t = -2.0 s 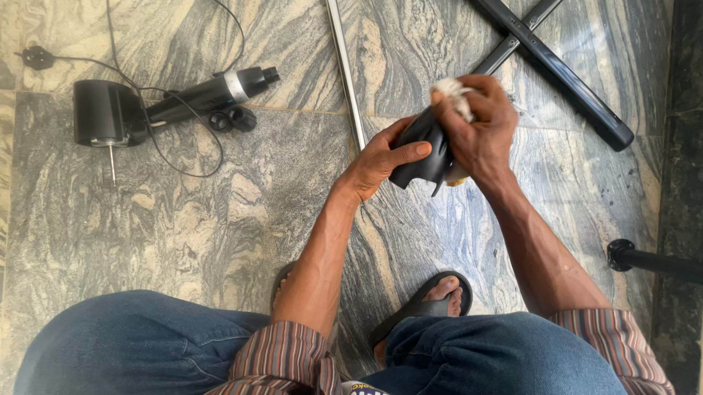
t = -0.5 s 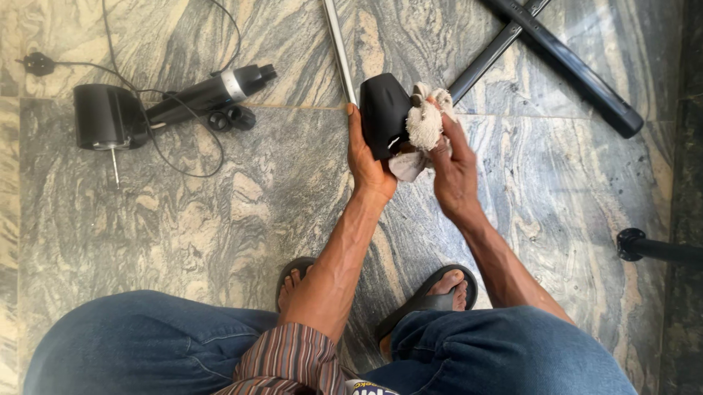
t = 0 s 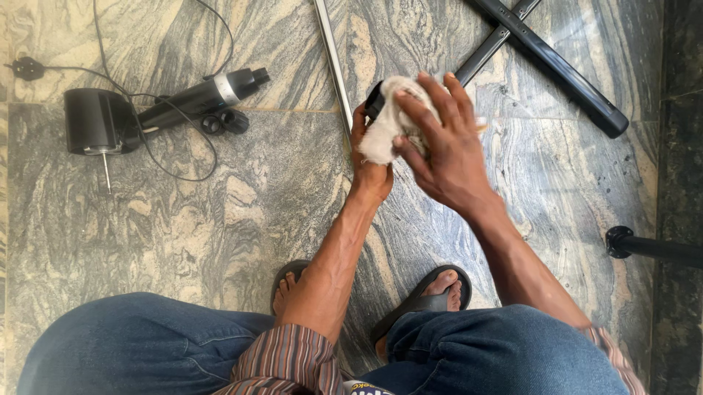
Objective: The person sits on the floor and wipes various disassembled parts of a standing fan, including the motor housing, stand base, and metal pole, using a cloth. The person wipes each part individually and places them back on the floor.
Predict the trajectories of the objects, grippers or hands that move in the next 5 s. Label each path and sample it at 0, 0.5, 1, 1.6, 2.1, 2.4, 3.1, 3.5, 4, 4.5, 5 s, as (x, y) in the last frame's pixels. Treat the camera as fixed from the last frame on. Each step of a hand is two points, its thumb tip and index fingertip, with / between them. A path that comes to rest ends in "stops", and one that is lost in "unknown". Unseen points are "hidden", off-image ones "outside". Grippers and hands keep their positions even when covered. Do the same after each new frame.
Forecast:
off-white cloth with yellow stripe: (395, 118) (490, 92) (439, 99) (489, 75) (456, 119) (495, 140) (585, 304) (602, 362) (580, 292) (545, 230) (471, 216)
large black cone-shaped cover: (375, 101) (386, 97) (400, 126) (417, 121) (426, 148) (440, 152) (533, 236) (622, 221) (616, 220) stops
left hand: (386, 120)/(370, 101) (345, 100)/(378, 91) (373, 114)/(395, 113) (369, 116)/(417, 123) (395, 122)/(425, 143) (408, 131)/(420, 140) (539, 216)/(517, 216) (615, 240)/(637, 206) (597, 225)/(602, 242) (546, 227)/(555, 201) (306, 135)/(271, 139)
right hand: (409, 131)/(422, 90) (510, 80)/(513, 56) (430, 109)/(442, 82) (484, 107)/(500, 35) (450, 123)/(447, 105) (500, 142)/(505, 119) (596, 317)/(599, 302) (624, 375)/(611, 352) (612, 322)/(601, 291) (587, 242)/(559, 210) (521, 201)/(476, 181)

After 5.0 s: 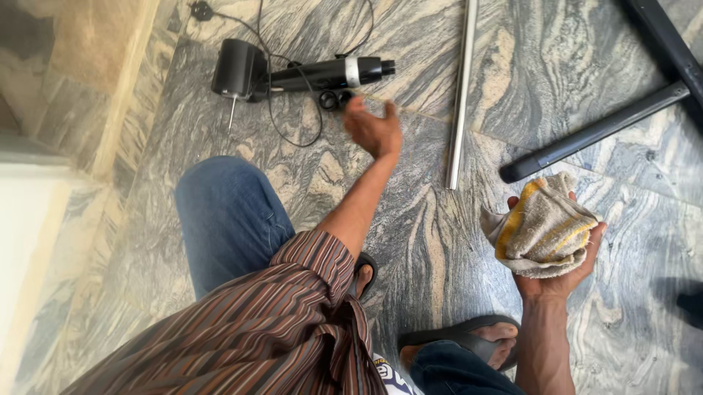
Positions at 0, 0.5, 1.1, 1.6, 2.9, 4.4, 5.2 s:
off-white cloth with yellow stripe: (542, 225) (554, 199) (578, 188) (564, 187) (561, 188) (561, 181) (564, 182)
ribbed black locking collar: (345, 99) (402, 101) (539, 196) (523, 185) (516, 178) (521, 168) (525, 171)
left hand: (397, 100)/(363, 95) (409, 100)/(390, 93) (543, 180)/(547, 183) (533, 165)/(554, 169) (524, 139)/(546, 171) (536, 130)/(559, 151) (539, 131)/(565, 151)
right hand: (607, 225)/(561, 191) (627, 196)/(584, 155) (589, 153)/(581, 155) (593, 158)/(587, 156) (562, 184)/(578, 157) (547, 173)/(565, 152) (563, 171)/(580, 158)

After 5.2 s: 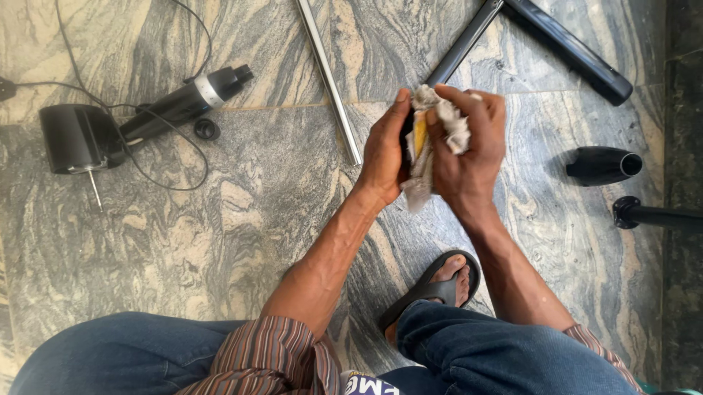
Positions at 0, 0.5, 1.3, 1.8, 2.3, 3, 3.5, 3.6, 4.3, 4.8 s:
off-white cloth with yellow stripe: (431, 137) (429, 140) (428, 135) (423, 137) (422, 133) (417, 155) (423, 147) (426, 139) (417, 161) (488, 116)
ribbed black locking collar: (406, 134) (404, 133) (404, 125) (400, 131) (397, 123) (395, 119) (402, 117) (402, 128) (396, 116) (397, 120)
left hand: (393, 97)/(425, 106) (387, 93)/(419, 101) (391, 93)/(423, 97) (394, 93)/(412, 99) (387, 95)/(419, 98) (380, 89)/(408, 94) (386, 88)/(419, 95) (388, 92)/(421, 100) (367, 85)/(409, 91) (366, 91)/(402, 99)
right hand: (426, 127)/(434, 110) (429, 137)/(433, 121) (425, 125)/(431, 112) (417, 131)/(421, 114) (420, 131)/(422, 112) (412, 142)/(414, 123) (419, 136)/(423, 118) (423, 127)/(428, 112) (407, 156)/(412, 136) (522, 88)/(511, 77)

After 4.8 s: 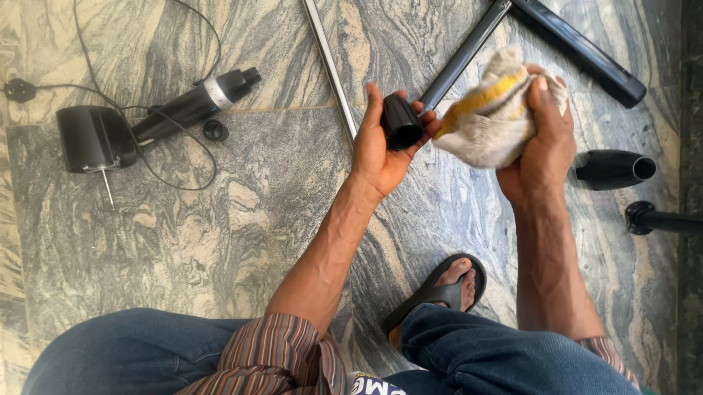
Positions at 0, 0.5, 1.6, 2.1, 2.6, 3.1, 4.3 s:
off-white cloth with yellow stripe: (494, 115) (425, 140) (424, 169) (426, 178) (447, 161) (477, 137) (424, 178)
ribbed black locking collar: (401, 121) (402, 122) (424, 113) (434, 111) (445, 114) (397, 110) (413, 136)
left hand: (370, 92)/(406, 100) (380, 100)/(397, 98) (417, 111)/(407, 100) (425, 125)/(422, 86) (441, 130)/(431, 89) (375, 95)/(409, 104) (421, 108)/(420, 120)
right hand: (529, 87)/(517, 76) (409, 160)/(412, 131) (415, 161)/(421, 150) (453, 140)/(442, 130) (432, 153)/(433, 137) (478, 124)/(491, 110) (410, 167)/(419, 156)

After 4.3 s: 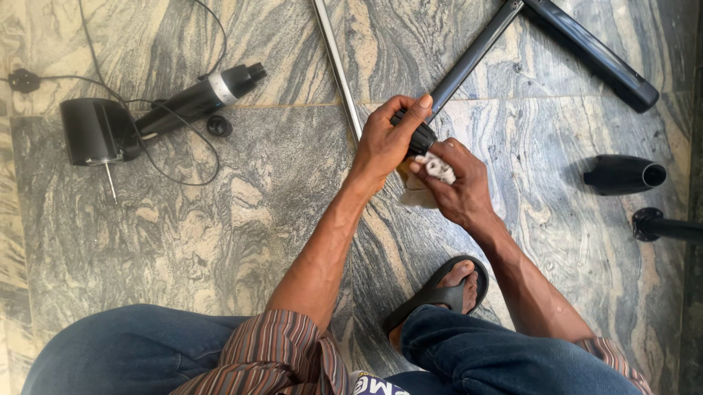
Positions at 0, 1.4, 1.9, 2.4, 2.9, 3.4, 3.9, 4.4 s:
off-white cloth with yellow stripe: (426, 176) (423, 178) (421, 185) (429, 163) (468, 150) (418, 136) (434, 174) (434, 150)
ribbed black locking collar: (416, 133) (424, 124) (427, 118) (387, 122) (388, 123) (392, 123) (402, 124) (416, 107)
left hand: (424, 105)/(424, 117) (426, 116)/(421, 109) (427, 124)/(430, 97) (378, 93)/(393, 119) (380, 104)/(410, 125) (387, 110)/(406, 130) (385, 110)/(412, 123) (409, 116)/(407, 100)
right hand: (413, 164)/(422, 153) (423, 158)/(428, 152) (440, 151)/(435, 148) (432, 152)/(441, 128) (488, 126)/(484, 117) (401, 149)/(400, 120) (429, 153)/(431, 139) (431, 141)/(438, 109)

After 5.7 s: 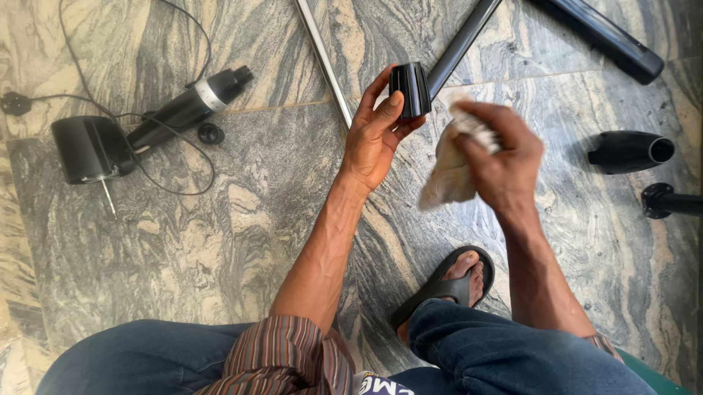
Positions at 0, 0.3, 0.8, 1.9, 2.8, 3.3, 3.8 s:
off-white cloth with yellow stripe: (456, 159) (494, 83) (463, 107) (601, 254) (490, 167) (398, 193) (413, 186)
ribbed black locking collar: (410, 90) (424, 103) (434, 116) (572, 162) stops
small round black cap nut: (210, 134) (210, 134) (210, 134) (210, 134) (210, 134) (210, 134) (226, 122)
left hand: (396, 104)/(393, 75) (421, 117)/(413, 76) (419, 127)/(426, 91) (572, 179)/(577, 144) (474, 140)/(484, 134) (319, 124)/(313, 123) (236, 121)/(207, 124)
right hand: (466, 132)/(468, 108) (487, 108)/(522, 58) (467, 100)/(456, 81) (631, 258)/(631, 242) (510, 157)/(514, 140) (410, 187)/(383, 168) (423, 173)/(395, 156)

